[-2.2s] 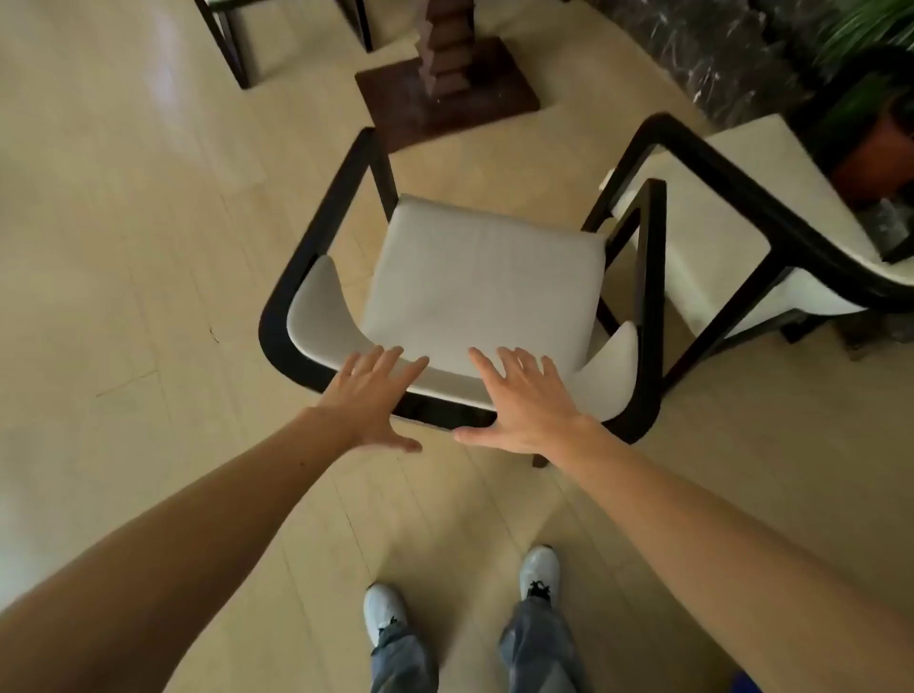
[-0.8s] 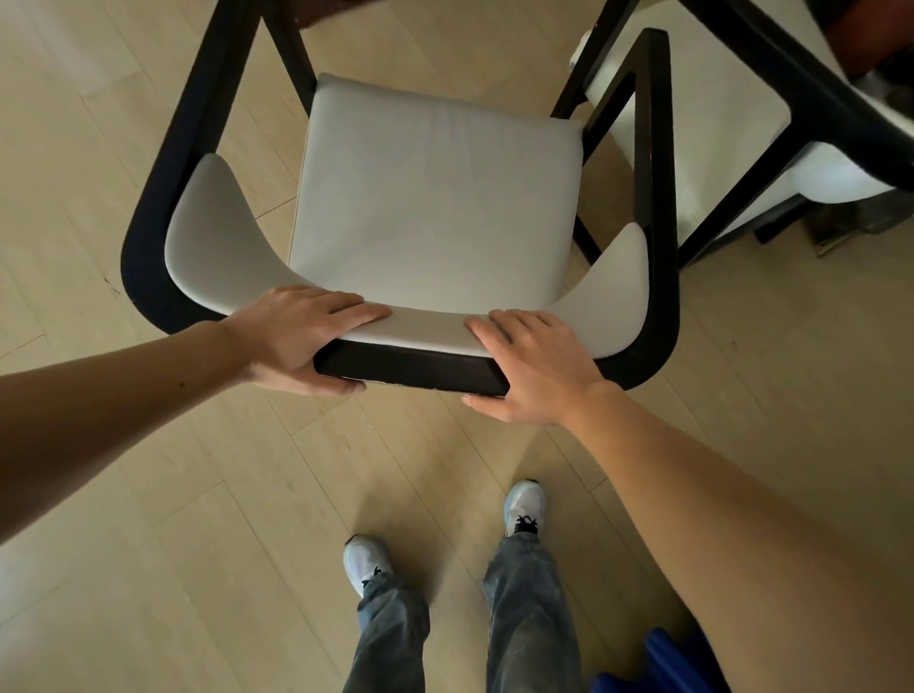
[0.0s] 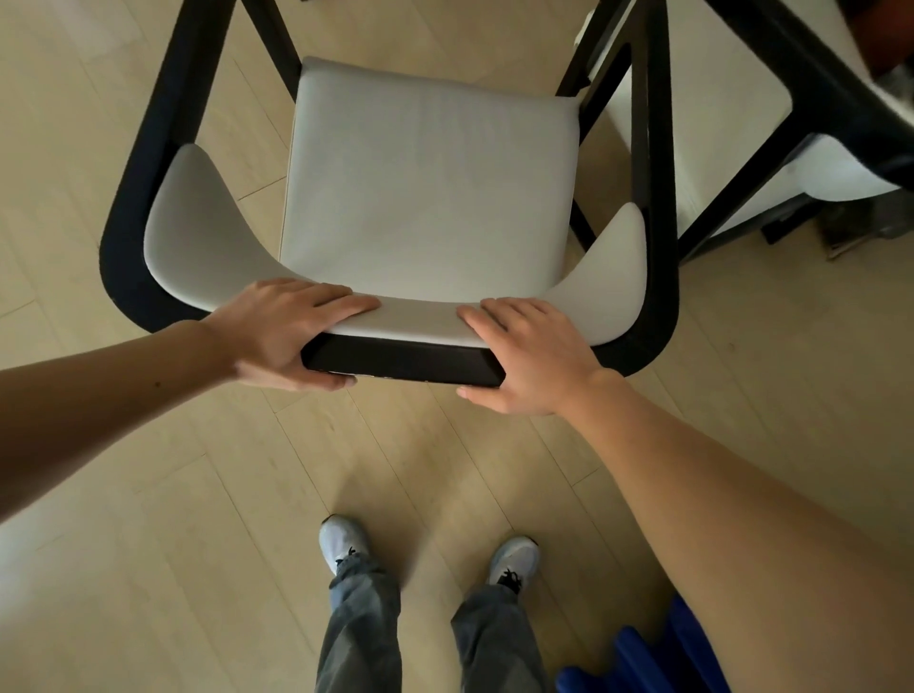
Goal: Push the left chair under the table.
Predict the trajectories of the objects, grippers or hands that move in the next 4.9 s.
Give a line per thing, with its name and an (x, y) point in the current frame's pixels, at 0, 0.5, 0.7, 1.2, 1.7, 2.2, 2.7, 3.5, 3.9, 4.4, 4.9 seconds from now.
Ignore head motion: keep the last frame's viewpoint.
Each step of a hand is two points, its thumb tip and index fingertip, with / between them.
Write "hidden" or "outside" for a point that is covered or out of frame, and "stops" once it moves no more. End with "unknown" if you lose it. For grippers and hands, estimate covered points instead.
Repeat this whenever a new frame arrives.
black armchair with light gray cushions: (421, 203) (460, 211) (474, 213) (520, 204) (548, 177) (564, 146) (565, 120) (560, 74) (555, 65) (548, 34) outside
left hand: (352, 379)/(372, 299) (402, 392)/(412, 311) (426, 397)/(430, 315) (483, 391)/(475, 311) (530, 367)/(510, 290) (562, 337)/(537, 264) (577, 308)/(550, 237) (585, 275)/(554, 207) (586, 266)/(554, 197) (588, 223)/(554, 159) (570, 165)/(538, 104)
right hand: (461, 387)/(469, 316) (510, 390)/(507, 316) (530, 389)/(523, 317) (585, 372)/(566, 302) (626, 341)/(598, 274) (652, 306)/(619, 245) (663, 278)/(629, 219) (673, 241)/(638, 188) (671, 234)/(634, 181) (668, 192)/(631, 143) (650, 134)/(613, 88)

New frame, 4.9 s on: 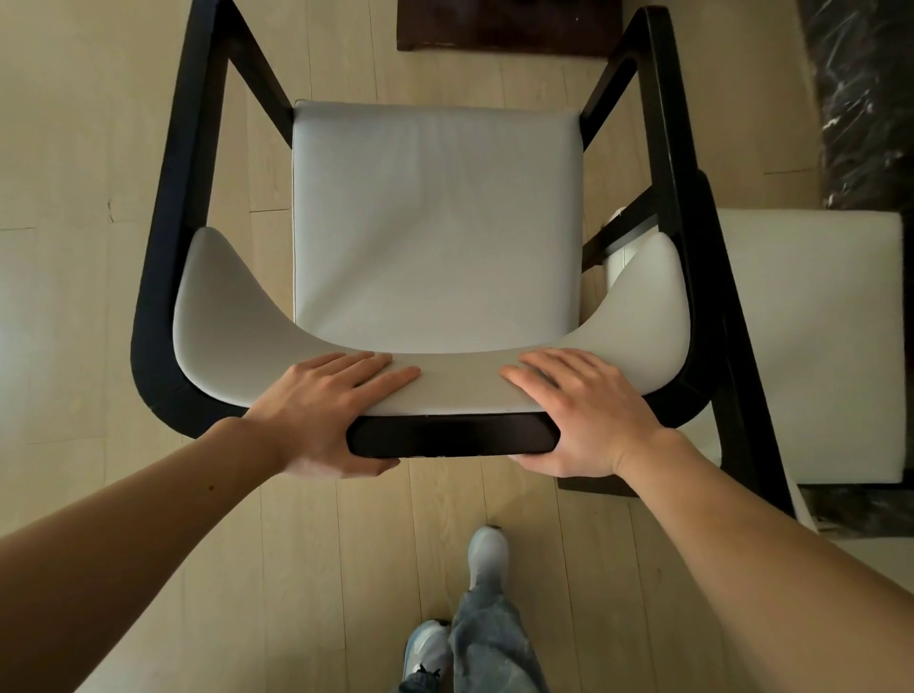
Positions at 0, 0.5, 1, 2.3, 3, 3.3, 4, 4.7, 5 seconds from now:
black armchair with light gray cushions: (436, 247) (439, 205) (439, 164) (433, 92) (426, 46) (421, 23) outside outside outside
left hand: (394, 457)/(411, 362) (401, 385)/(416, 297) (407, 318)/(418, 234) (411, 203)/(421, 129) (398, 126)/(409, 56) (391, 92)/(402, 27) (385, 45)/outside (382, 20)/outside (382, 19)/outside
right hand: (512, 452)/(510, 372) (514, 381)/(512, 308) (517, 314)/(513, 247) (517, 204)/(510, 145) (501, 126)/(496, 76) (493, 94)/(487, 45) (486, 49)/outside (481, 20)/outside (481, 23)/outside

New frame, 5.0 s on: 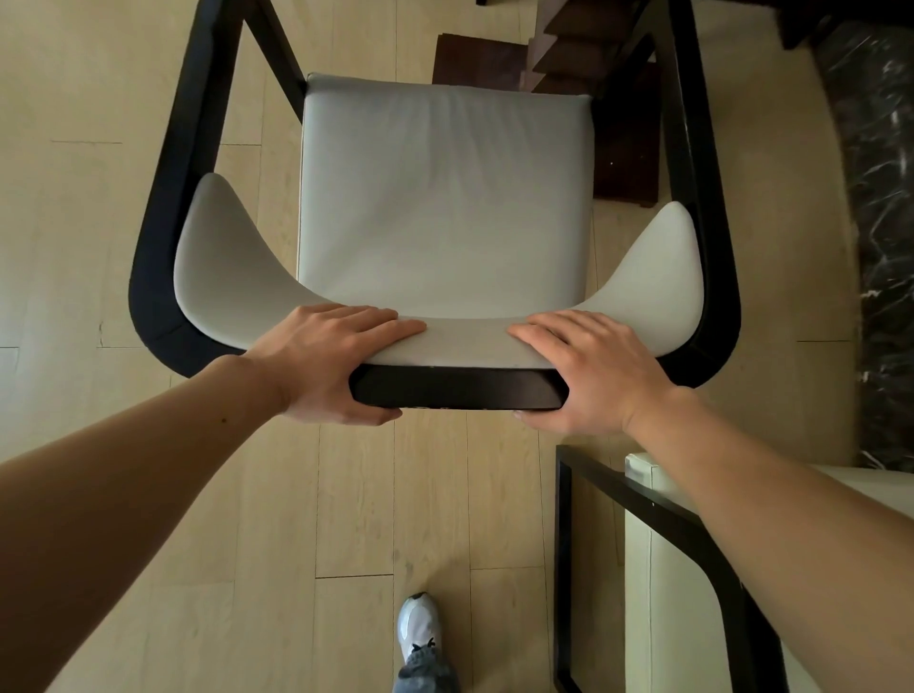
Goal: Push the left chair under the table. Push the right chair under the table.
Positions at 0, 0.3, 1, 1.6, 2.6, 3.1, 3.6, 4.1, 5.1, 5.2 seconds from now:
black armchair with light gray cushions: (446, 217) (444, 218) (453, 220) (457, 222) (635, 532) stops
left hand: (398, 410)/(419, 319) (399, 408)/(420, 318) (399, 407)/(422, 317) (397, 409)/(419, 320) (532, 576)/(552, 448) outside unknown
right hand: (515, 411)/(515, 331) (515, 411)/(517, 329) (516, 411)/(515, 327) (509, 412)/(513, 322) (670, 655)/(743, 541) outside unknown

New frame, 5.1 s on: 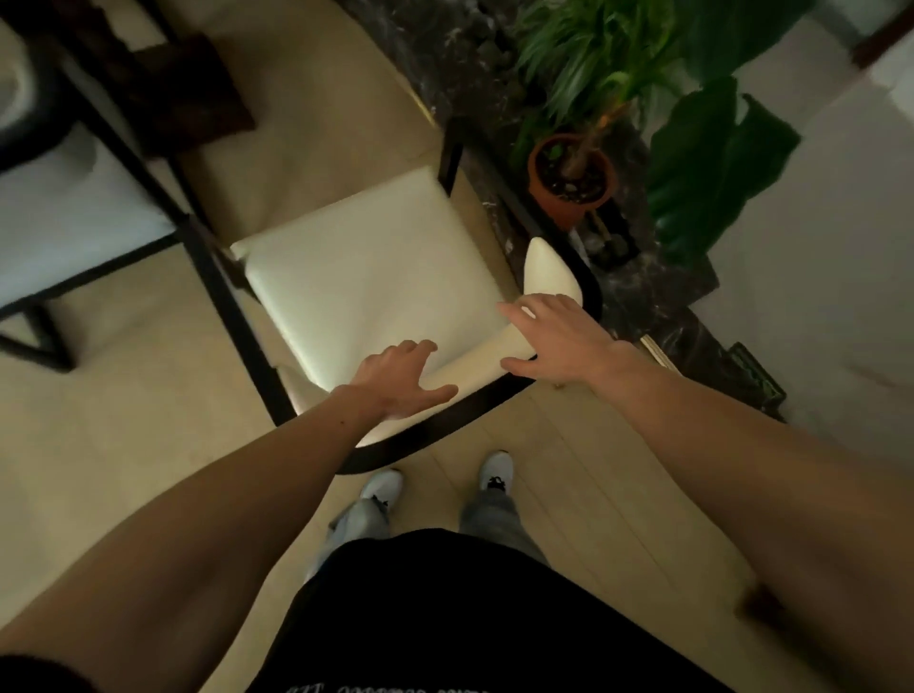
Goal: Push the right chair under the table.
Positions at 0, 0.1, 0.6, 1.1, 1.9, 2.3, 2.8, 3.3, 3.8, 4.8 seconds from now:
black armchair with cream cushions: (386, 293) (386, 293) (386, 293) (390, 299) (389, 297) (390, 295) (382, 279) (367, 252) (349, 226) (310, 174)
left hand: (455, 387)/(434, 343) (463, 394)/(436, 350) (487, 448)/(443, 380) (470, 428)/(437, 377) (470, 426)/(439, 377) (467, 423)/(439, 375) (457, 394)/(432, 348) (439, 342)/(412, 301) (419, 298)/(393, 259) (361, 213)/(337, 181)
right hand: (503, 361)/(501, 304) (508, 355)/(499, 300) (533, 400)/(504, 349) (524, 395)/(495, 349) (522, 393)/(495, 347) (520, 390)/(494, 345) (510, 362)/(484, 321) (489, 311)/(464, 275) (466, 270)/(440, 236) (408, 192)/(384, 161)

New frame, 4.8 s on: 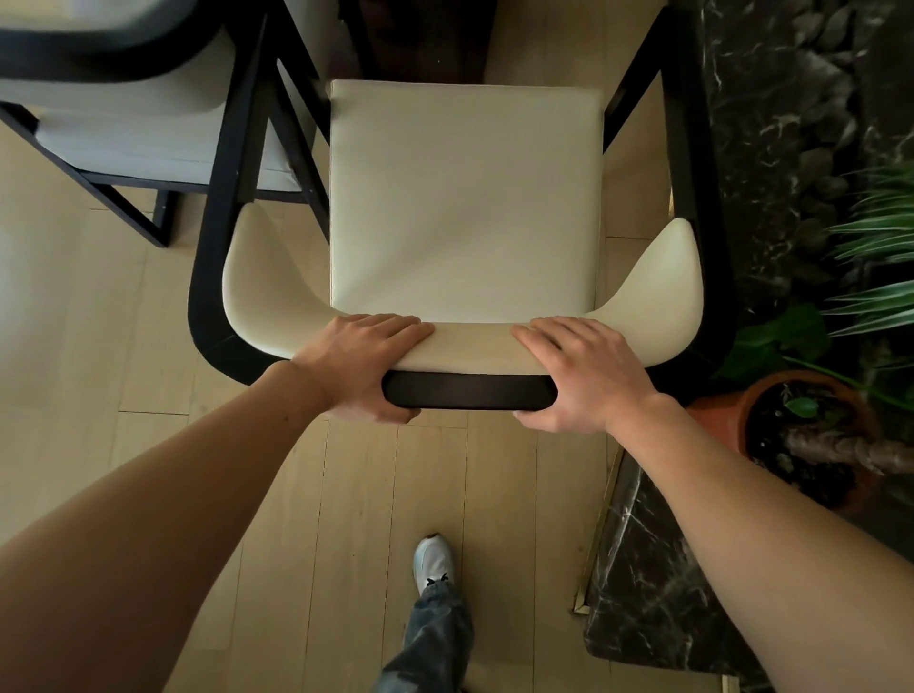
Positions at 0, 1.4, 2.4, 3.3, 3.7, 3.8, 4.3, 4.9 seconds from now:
black armchair with cream cushions: (464, 221) (482, 54) outside outside outside stops
left hand: (418, 409)/(429, 327) (450, 222)/(459, 163) (461, 147)/(466, 91) (455, 108)/(461, 59) (453, 108)/(460, 57) (451, 109)/(460, 59) (432, 116)/(446, 62) (424, 114)/(440, 62)
right hand: (514, 413)/(520, 333) (541, 233)/(546, 172) (548, 154)/(550, 102) (542, 119)/(549, 71) (537, 123)/(544, 70) (534, 124)/(542, 70) (517, 135)/(530, 73) (510, 136)/(525, 75)

